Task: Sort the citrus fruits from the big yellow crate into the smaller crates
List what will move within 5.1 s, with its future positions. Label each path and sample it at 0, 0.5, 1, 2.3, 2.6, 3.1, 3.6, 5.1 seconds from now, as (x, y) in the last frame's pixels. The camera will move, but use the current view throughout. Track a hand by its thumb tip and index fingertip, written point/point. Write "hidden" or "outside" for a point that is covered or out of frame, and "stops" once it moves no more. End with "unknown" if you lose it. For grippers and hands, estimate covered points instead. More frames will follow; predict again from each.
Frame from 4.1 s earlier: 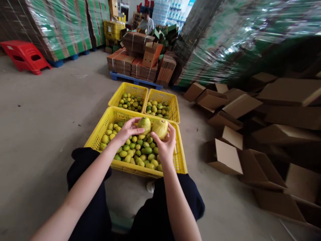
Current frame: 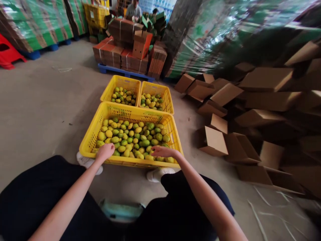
left hand: (112, 148)/(114, 150) (113, 149)/(114, 151) (121, 147)/(120, 138) (129, 153)/(127, 144) (129, 154)/(126, 145) (129, 154)/(126, 144) (129, 153)/(126, 143) (134, 148)/(134, 141)
right hand: (152, 152)/(153, 146) (142, 144)/(143, 140) unknown

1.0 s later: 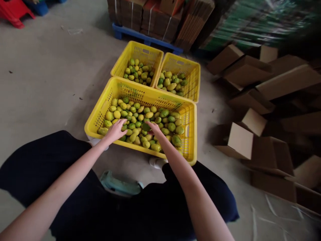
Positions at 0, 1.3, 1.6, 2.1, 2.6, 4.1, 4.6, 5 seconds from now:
dark green citrus fruit: hidden (135, 134) (134, 135) (135, 136) (134, 134) (138, 131) (143, 105) (159, 109)
large light green citrus fruit: hidden hidden hidden hidden hidden hidden (189, 131) (177, 124)
left hand: (127, 130)/(128, 120) (136, 138)/(135, 127) (135, 138)/(134, 128) (135, 138)/(134, 128) (135, 137)/(134, 127) (141, 135)/(142, 127) (137, 96)/(151, 94) (161, 116)/(159, 95)

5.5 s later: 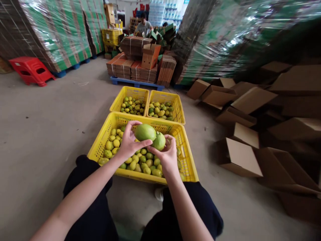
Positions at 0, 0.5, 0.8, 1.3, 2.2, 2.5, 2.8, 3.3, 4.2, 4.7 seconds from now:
dark green citrus fruit: (145, 133) (147, 135) (146, 134) (146, 133) (143, 140) (143, 141) (143, 140) (143, 140) (139, 138) (135, 135)
large light green citrus fruit: (159, 141) (166, 139) (165, 138) (164, 138) (158, 146) (157, 147) (158, 147) (157, 148) (157, 149) (158, 140)
left hand: (152, 141)/(141, 125) (153, 141)/(148, 129) (151, 137)/(146, 129) (149, 133)/(147, 130) (145, 132)/(146, 138) (144, 132)/(142, 139) (142, 129)/(145, 136) (142, 128)/(148, 134) (138, 129)/(141, 127) (131, 130)/(137, 128)
right hand: (149, 145)/(164, 138) (156, 144)/(174, 135) (156, 144)/(171, 134) (155, 143)/(170, 135) (160, 137)/(158, 137) (160, 137)/(157, 137) (161, 138)/(157, 139) (159, 138)/(157, 139) (160, 140)/(154, 139) (165, 136)/(159, 134)

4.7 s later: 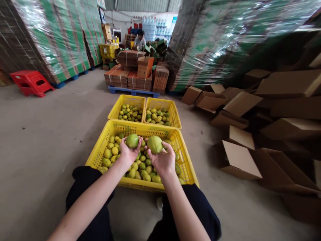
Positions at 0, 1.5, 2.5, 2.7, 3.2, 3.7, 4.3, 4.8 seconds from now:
dark green citrus fruit: (132, 141) (146, 139) (144, 142) (141, 138) (135, 141) (138, 140) (143, 139) (137, 146)
large light green citrus fruit: (155, 145) (162, 143) (158, 149) (156, 148) (158, 151) (154, 147) (163, 144) (156, 146)
left hand: (129, 137)/(135, 134) (150, 149)/(143, 132) (143, 132)/(145, 136) (137, 132)/(142, 132) (134, 132)/(139, 135) (135, 134)/(141, 135) (144, 143)/(146, 128) (134, 136)/(138, 130)
right hand: (161, 141)/(155, 139) (154, 145)/(169, 139) (163, 137)/(158, 139) (162, 139)/(157, 139) (163, 139)/(155, 142) (158, 139)/(153, 141) (164, 140)/(165, 132) (165, 140)/(159, 134)

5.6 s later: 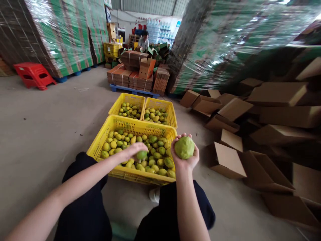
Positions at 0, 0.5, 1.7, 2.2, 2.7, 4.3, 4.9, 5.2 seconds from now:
large light green citrus fruit: (184, 147) (186, 150) (161, 108) hidden hidden hidden hidden hidden
round yellow citrus fruit: hidden (170, 173) (170, 173) (170, 173) (170, 173) (170, 173) (163, 163) (163, 168)
right hand: (191, 143)/(190, 136) (193, 145)/(191, 138) (167, 125)/(165, 127) (153, 162)/(152, 156) (161, 168)/(162, 162) (164, 176)/(159, 167) (158, 165)/(158, 153) (163, 169)/(158, 156)

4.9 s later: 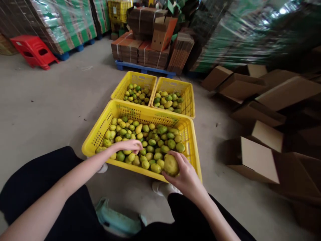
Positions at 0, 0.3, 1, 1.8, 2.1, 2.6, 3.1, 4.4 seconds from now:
round yellow citrus fruit: (171, 165) (171, 169) (161, 156) (166, 200) (172, 205) (163, 139) (150, 125) (154, 131)
oval yellow citrus fruit: hidden hidden (132, 121) (130, 198) (136, 178) (133, 127) (136, 120) (130, 123)
right hand: (165, 169)/(167, 153) (171, 173)/(166, 156) (158, 162)/(159, 145) (151, 222)/(166, 168) (163, 240)/(171, 170) (168, 134)/(161, 141) (143, 127)/(150, 126) (158, 122)/(151, 126)

